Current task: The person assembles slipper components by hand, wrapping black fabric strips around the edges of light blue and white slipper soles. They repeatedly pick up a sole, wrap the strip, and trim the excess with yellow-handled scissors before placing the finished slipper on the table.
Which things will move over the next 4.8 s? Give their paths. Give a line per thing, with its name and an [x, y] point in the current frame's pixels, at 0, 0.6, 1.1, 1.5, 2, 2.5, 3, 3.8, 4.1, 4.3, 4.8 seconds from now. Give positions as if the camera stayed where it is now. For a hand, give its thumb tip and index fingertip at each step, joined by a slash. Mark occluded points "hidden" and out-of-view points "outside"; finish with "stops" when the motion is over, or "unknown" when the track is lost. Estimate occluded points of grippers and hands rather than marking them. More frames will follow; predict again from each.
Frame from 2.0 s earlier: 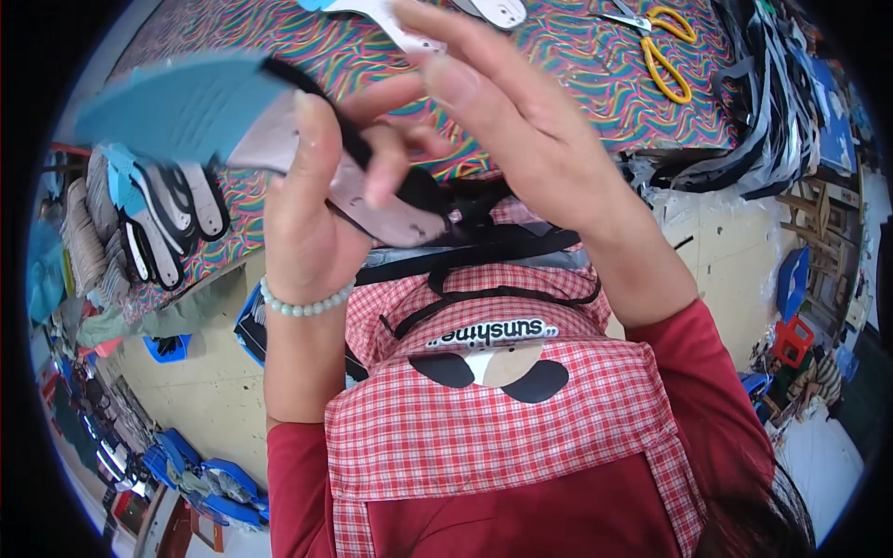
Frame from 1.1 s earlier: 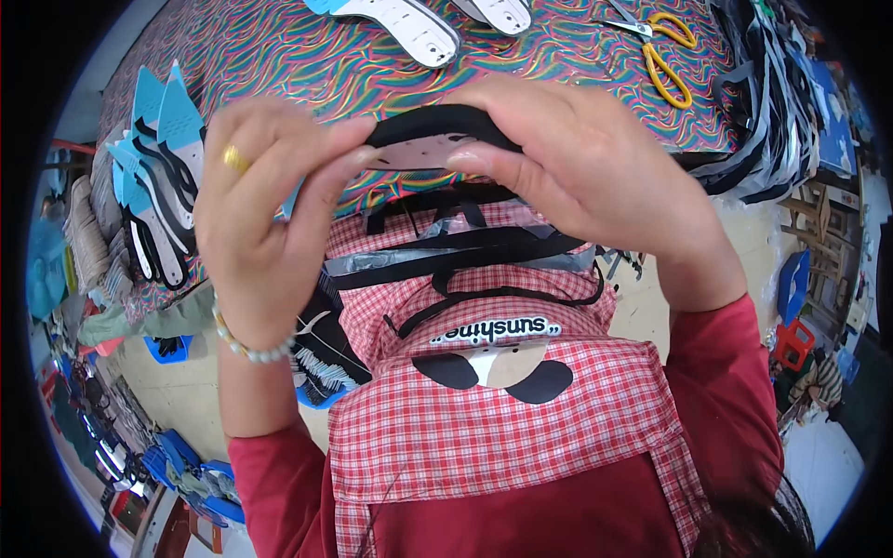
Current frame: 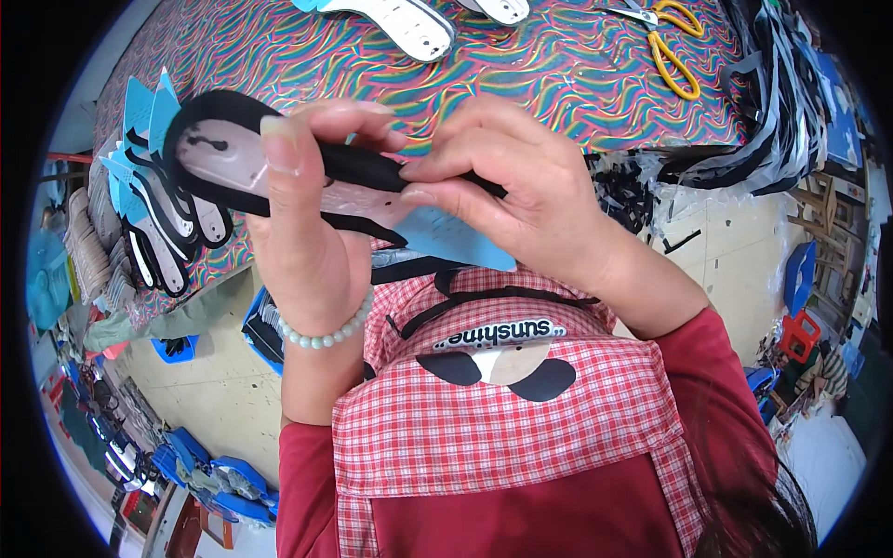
light blue and white slipper sole: [342, 195] [317, 192] [326, 170] [327, 136] [341, 129] [351, 136] [408, 102] [208, 92] [223, 109] stops
yellow-handled scissors: [657, 28] [657, 28] [657, 28] [662, 27] [649, 79] [532, 201] [665, 33] stops
black fabric strip: [405, 173] [442, 182] [436, 182] [435, 76] [449, 90] [463, 92] [476, 86] [445, 145] [645, 213] hidden hidden
left hand: [252, 150]/[357, 122] [320, 145]/[363, 142] [390, 178]/[423, 132] [317, 118]/[370, 97] [334, 103]/[380, 83] [352, 108]/[410, 93] [424, 121]/[429, 68] [221, 208]/[231, 182] [333, 296]/[332, 285] [364, 272]/[361, 262] [501, 323]/[536, 312]
right hand: [423, 202]/[432, 175] [454, 185]/[444, 182] [429, 230]/[427, 195] [659, 41]/[662, 9] [650, 119]/[656, 71] [513, 238]/[523, 142] [478, 146]/[497, 144] [481, 152]/[475, 126] [663, 220]/[664, 207] [587, 216]/[578, 196] [611, 244]/[603, 222]

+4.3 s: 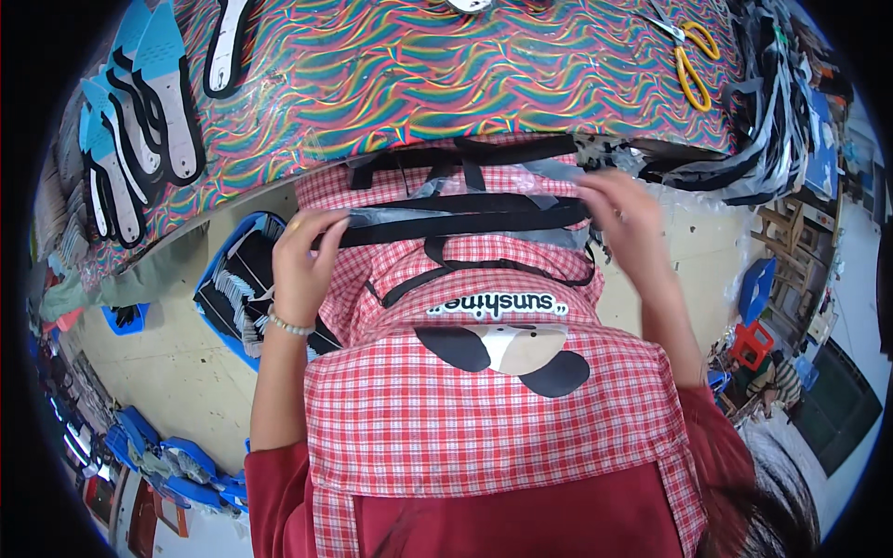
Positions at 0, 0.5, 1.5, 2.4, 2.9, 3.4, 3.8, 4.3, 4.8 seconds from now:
light blue and white slipper sole: [470, 4] [470, 4] [470, 4] [470, 4] [470, 4] [470, 4] outside outside [254, 7]
black fabric strip: hidden [597, 149] [249, 239] [304, 292] [570, 54] [543, 102] [510, 66] [495, 46] [422, 74]
clear plastic backing film: hidden [602, 168] [258, 174] [609, 301] hidden hidden hidden hidden hidden
left hand: [344, 229]/[342, 218] [528, 282]/[558, 275] [158, 213]/[191, 148] [81, 358]/[81, 342] [528, 28]/[507, 1] outside outside [434, 109]/[443, 85] [308, 65]/[314, 5]
right hand: [589, 194]/[583, 173] [649, 210]/[644, 188] [272, 246]/[265, 177] [733, 320]/[736, 321] [622, 25]/[584, 2] outside outside outside outside

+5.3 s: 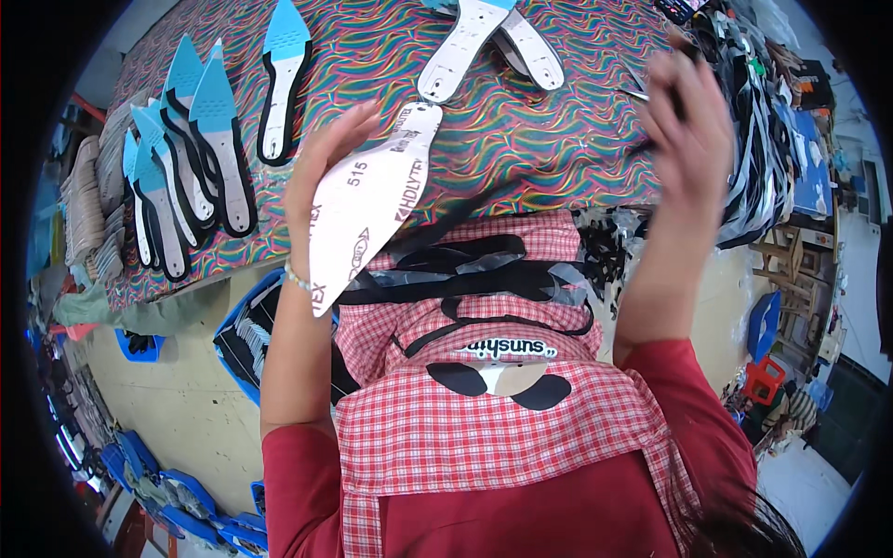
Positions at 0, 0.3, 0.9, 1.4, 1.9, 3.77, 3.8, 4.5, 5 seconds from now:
light blue and white slipper sole: [370, 195] [346, 115] [428, 180] [436, 169] [417, 176] [489, 206] [501, 213] [492, 185] [484, 207]
black fabric strip: [509, 188] [522, 194] [493, 218] [475, 201] [445, 186] [485, 169] [485, 183] [507, 190] [486, 209]
left hand: [397, 175]/[378, 127] [341, 123]/[349, 93] [404, 167]/[402, 136] [411, 169]/[407, 142] [317, 115]/[360, 77] [452, 212]/[449, 175] [462, 220]/[460, 183] [460, 139]/[461, 106] [409, 105]/[457, 123]
right hand: [691, 63]/[668, 40] [459, 88]/[446, 75] [469, 162]/[459, 147] [461, 172]/[462, 158] [467, 194]/[451, 189] [511, 211]/[499, 155] [510, 219]/[496, 155] [481, 199]/[488, 179] [475, 224]/[492, 206]

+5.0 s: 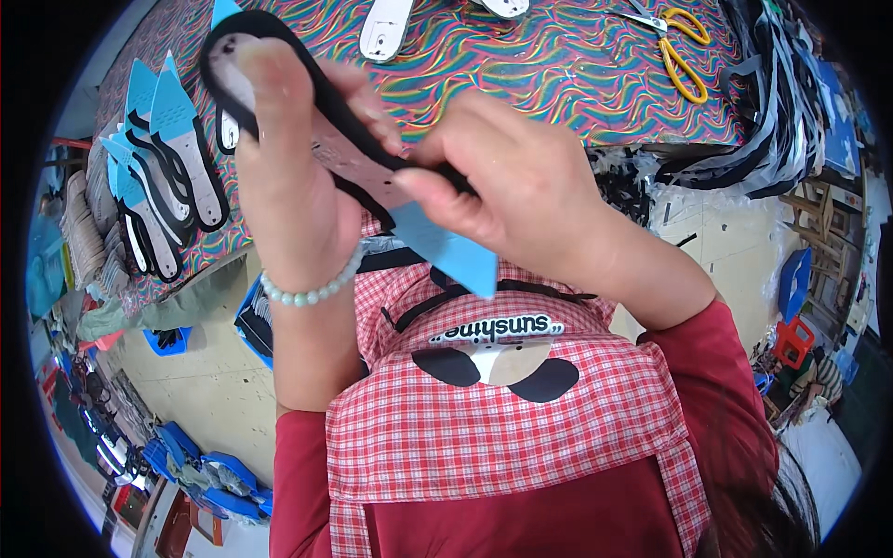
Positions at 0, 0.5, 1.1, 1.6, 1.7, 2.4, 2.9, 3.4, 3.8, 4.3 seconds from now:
light blue and white slipper sole: [356, 170] [323, 161] [268, 203] [221, 240] [217, 240] [232, 249] [263, 232] [266, 204] [265, 192] [328, 148]
yellow-handled scissors: [664, 33] [664, 33] [664, 33] [664, 33] [664, 33] [664, 33] [664, 33] [664, 33] [664, 33] [664, 66]
black fabric strip: [419, 165] [422, 149] [419, 173] [343, 199] [334, 204] [323, 193] [356, 208] [331, 193] [380, 208] [391, 117]
left hand: [269, 74]/[369, 71] [318, 105]/[352, 105] [205, 142]/[254, 125] [142, 194]/[184, 167] [138, 202]/[178, 173] [217, 201]/[271, 185] [233, 186]/[282, 175] [299, 176]/[324, 150] [279, 213]/[308, 203] [322, 121]/[358, 100]
right hand: [419, 183]/[436, 159] [461, 159]/[439, 172] [499, 182]/[493, 211] [362, 242]/[327, 131] [355, 243]/[327, 174] [329, 168]/[317, 137] [375, 191]/[361, 199] [342, 211]/[355, 202] [422, 183]/[397, 143] [673, 96]/[684, 62]

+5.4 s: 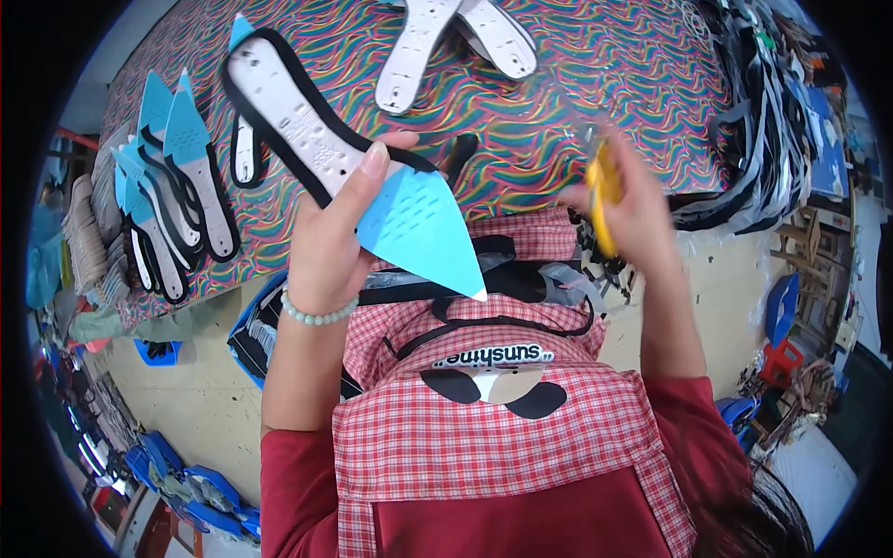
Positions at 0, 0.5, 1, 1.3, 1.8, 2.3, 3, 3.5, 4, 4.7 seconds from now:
light blue and white slipper sole: [356, 174] [378, 270] [196, 114] [217, 102] stops
light blue and white slipper sole: [416, 49] [416, 49] [416, 49] [416, 49] [416, 49] [381, 24] [403, 212] [344, 224] [303, 244] [367, 176]
yellow-handled scissors: [597, 167] [663, 72] stops
black fabric strip: [458, 156] [447, 190] [435, 199] [427, 152] [445, 148] [494, 146] [481, 235] [419, 212] [397, 206] [421, 222]
left hand: [378, 157]/[410, 147] [201, 195]/[312, 79] [237, 196]/[245, 161] [383, 151]/[424, 143] [415, 178]/[421, 172] [395, 44]/[390, 16] [407, 172]/[406, 134] [366, 192]/[350, 154] [233, 199]/[316, 110] [404, 171]/[408, 143]
right hand: [585, 190]/[599, 140] [438, 242]/[448, 236] [449, 150]/[474, 140] [433, 132]/[419, 118] [483, 89]/[468, 83] [474, 23]/[476, 27] [461, 190]/[448, 175] [406, 190]/[413, 173] [429, 197]/[407, 189] [445, 179]/[452, 145]

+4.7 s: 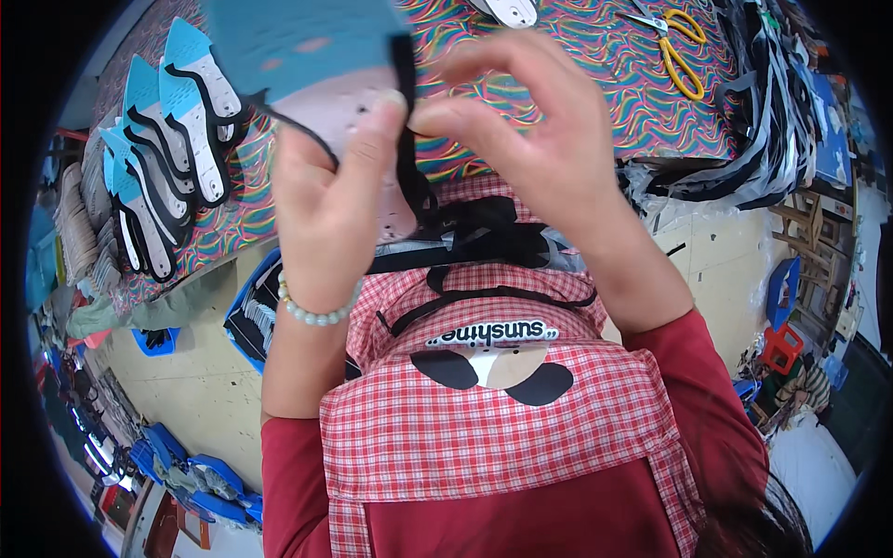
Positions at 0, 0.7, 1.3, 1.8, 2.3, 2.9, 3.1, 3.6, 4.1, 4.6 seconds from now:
light blue and white slipper sole: [342, 98] [245, 162] [324, 154] [273, 183] [294, 138] [63, 311] [117, 327] [271, 205] [282, 173] [319, 140]
yellow-handled scissors: [666, 33] [666, 33] [666, 33] [666, 33] [666, 33] [666, 33] [666, 33] [666, 33] [666, 33] [660, 53]
black fabric strip: [410, 167] [399, 150] [410, 75] [391, 73] [394, 144] [219, 235] [138, 266] [376, 196] [384, 192] [388, 132]
left hand: [390, 110]/[395, 85] [181, 129]/[210, 112] [283, 227]/[264, 171] [323, 171]/[351, 118] [261, 111]/[337, 74] unknown
right hand: [436, 120]/[443, 84] [391, 206]/[399, 142] [445, 136]/[417, 68] [426, 61]/[405, 6] [385, 162]/[388, 140] [328, 291]/[311, 222] [359, 315]/[320, 227] [404, 198]/[401, 196] [386, 249]/[382, 192] [658, 57]/[676, 40]

